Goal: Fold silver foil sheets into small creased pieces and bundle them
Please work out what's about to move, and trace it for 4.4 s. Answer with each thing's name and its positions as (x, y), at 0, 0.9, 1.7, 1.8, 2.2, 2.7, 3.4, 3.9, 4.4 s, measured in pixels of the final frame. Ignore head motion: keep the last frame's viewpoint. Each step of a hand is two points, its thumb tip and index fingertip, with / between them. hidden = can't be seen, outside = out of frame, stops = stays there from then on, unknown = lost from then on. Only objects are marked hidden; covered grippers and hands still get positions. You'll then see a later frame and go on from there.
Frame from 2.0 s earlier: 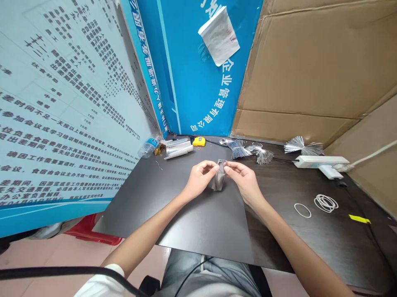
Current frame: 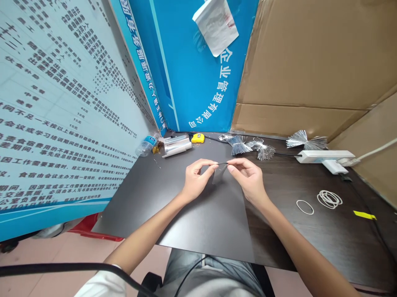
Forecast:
silver foil sheet: (220, 172) (220, 184) (223, 190) (223, 182) (229, 174) (220, 174) (225, 178) (222, 180) (220, 172)
left hand: (217, 166)/(218, 166) (217, 172)/(218, 165) (213, 169)/(216, 164) (210, 162)/(208, 160) (214, 163)/(216, 169) (223, 171)/(223, 166) (220, 168)/(220, 165) (219, 169)/(215, 162) (217, 174)/(217, 155)
right hand: (228, 166)/(229, 164) (220, 172)/(226, 167) (220, 178)/(224, 167) (225, 168)/(228, 162) (232, 162)/(232, 158) (223, 168)/(222, 162) (222, 173)/(221, 165) (218, 175)/(221, 168) (225, 170)/(224, 167)

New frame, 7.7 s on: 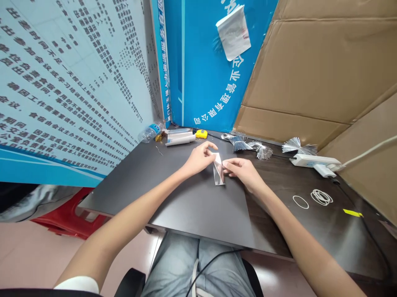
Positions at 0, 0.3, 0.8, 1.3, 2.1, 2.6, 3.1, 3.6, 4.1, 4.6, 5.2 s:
silver foil sheet: (218, 169) (217, 164) (219, 157) (224, 157) (232, 150) (225, 164) (224, 170) (223, 173) (226, 171) stops
left hand: (217, 156)/(217, 152) (209, 153)/(209, 150) (211, 149)/(209, 145) (214, 150)/(215, 148) (222, 153)/(221, 156) (215, 166)/(217, 166) (220, 176)/(219, 179) (223, 180)/(233, 168) (225, 181)/(234, 165) (226, 181)/(234, 165) (226, 182)/(232, 155)
right hand: (222, 163)/(223, 163) (223, 170)/(224, 159) (229, 160)/(231, 158) (237, 157)/(237, 156) (245, 150)/(246, 150) (236, 165)/(232, 165) (233, 165)/(228, 168) (234, 164)/(236, 162) (236, 178)/(227, 177) (234, 182)/(226, 181) (239, 166)/(233, 164)

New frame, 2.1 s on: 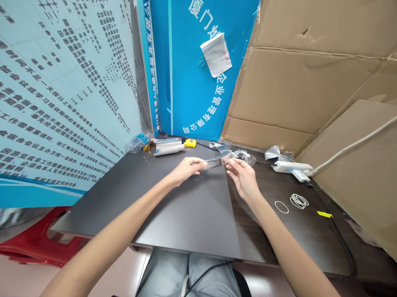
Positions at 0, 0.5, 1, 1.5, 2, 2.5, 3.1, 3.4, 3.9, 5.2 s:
silver foil sheet: (218, 161) (213, 173) (212, 180) (211, 183) (214, 181) (214, 182) (216, 183) (214, 181) (217, 173) (213, 178)
left hand: (209, 164)/(208, 167) (203, 176)/(205, 176) (208, 186)/(207, 189) (210, 190)/(221, 177) (213, 190)/(222, 174) (213, 191)/(222, 174) (214, 192)/(219, 164) (213, 192)/(217, 159) (214, 162)/(221, 169) (216, 171)/(216, 179)
right hand: (230, 160)/(231, 160) (223, 174)/(220, 174) (220, 174)/(216, 177) (222, 173)/(223, 171) (223, 187)/(214, 186) (221, 192)/(214, 190) (226, 175)/(221, 173) (229, 169)/(221, 173) (228, 166)/(229, 166) (224, 170)/(220, 170)

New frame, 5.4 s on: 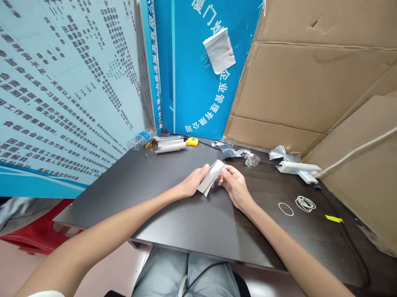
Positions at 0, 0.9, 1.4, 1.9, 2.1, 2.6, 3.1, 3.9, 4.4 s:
silver foil sheet: (211, 177) (218, 181) (217, 177) (217, 167) (216, 166) (222, 170) (216, 170) (214, 180) (211, 182)
left hand: (212, 167)/(216, 183) (216, 178)/(211, 184) (217, 173)/(216, 172) (211, 166)/(209, 167) (209, 168)/(207, 162) (219, 178)/(216, 175) (214, 171)/(211, 171) (218, 175)/(218, 171) (216, 171)/(217, 169)
right hand: (222, 170)/(220, 170) (222, 173)/(223, 163) (220, 174)/(219, 173) (236, 170)/(237, 159) (232, 172)/(237, 154) (226, 172)/(222, 172) (219, 174)/(219, 167) (216, 179)/(213, 176) (213, 183)/(211, 181)

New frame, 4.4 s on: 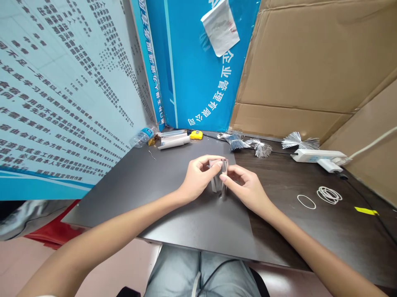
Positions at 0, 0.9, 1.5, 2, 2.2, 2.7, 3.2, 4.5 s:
silver foil sheet: (219, 176) (227, 182) (228, 187) (229, 189) (229, 189) (227, 188) (229, 186) (228, 181)
left hand: (224, 163)/(225, 161) (231, 171)/(227, 170) (231, 172)/(229, 171) (227, 167)/(225, 177) (227, 169)/(226, 174) (227, 169)/(223, 173) (226, 168)/(223, 173) (223, 163)/(219, 166)
right hand: (221, 176)/(218, 174) (230, 167)/(229, 166) (231, 166)/(230, 170) (229, 167)/(229, 171) (228, 168)/(229, 172) (228, 169)/(228, 171) (227, 170)/(228, 173) (224, 171)/(234, 181)

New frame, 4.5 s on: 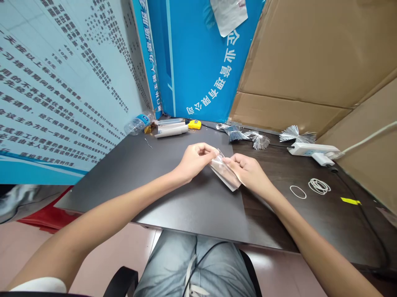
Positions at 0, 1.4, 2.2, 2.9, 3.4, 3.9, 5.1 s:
silver foil sheet: (225, 171) (225, 164) (218, 157) (219, 162) (222, 165) (223, 167) (209, 178)
left hand: (222, 153)/(217, 156) (222, 160)/(221, 162) (222, 154)/(213, 145) (226, 159)/(223, 148) (229, 161)/(225, 155) (227, 155)/(225, 156) (212, 165)/(216, 165)
right hand: (222, 160)/(231, 171) (246, 143)/(230, 159) (245, 147)/(230, 149) (228, 159)/(225, 150) (232, 154)/(229, 154) (230, 156)/(226, 156) (218, 175)/(213, 175)

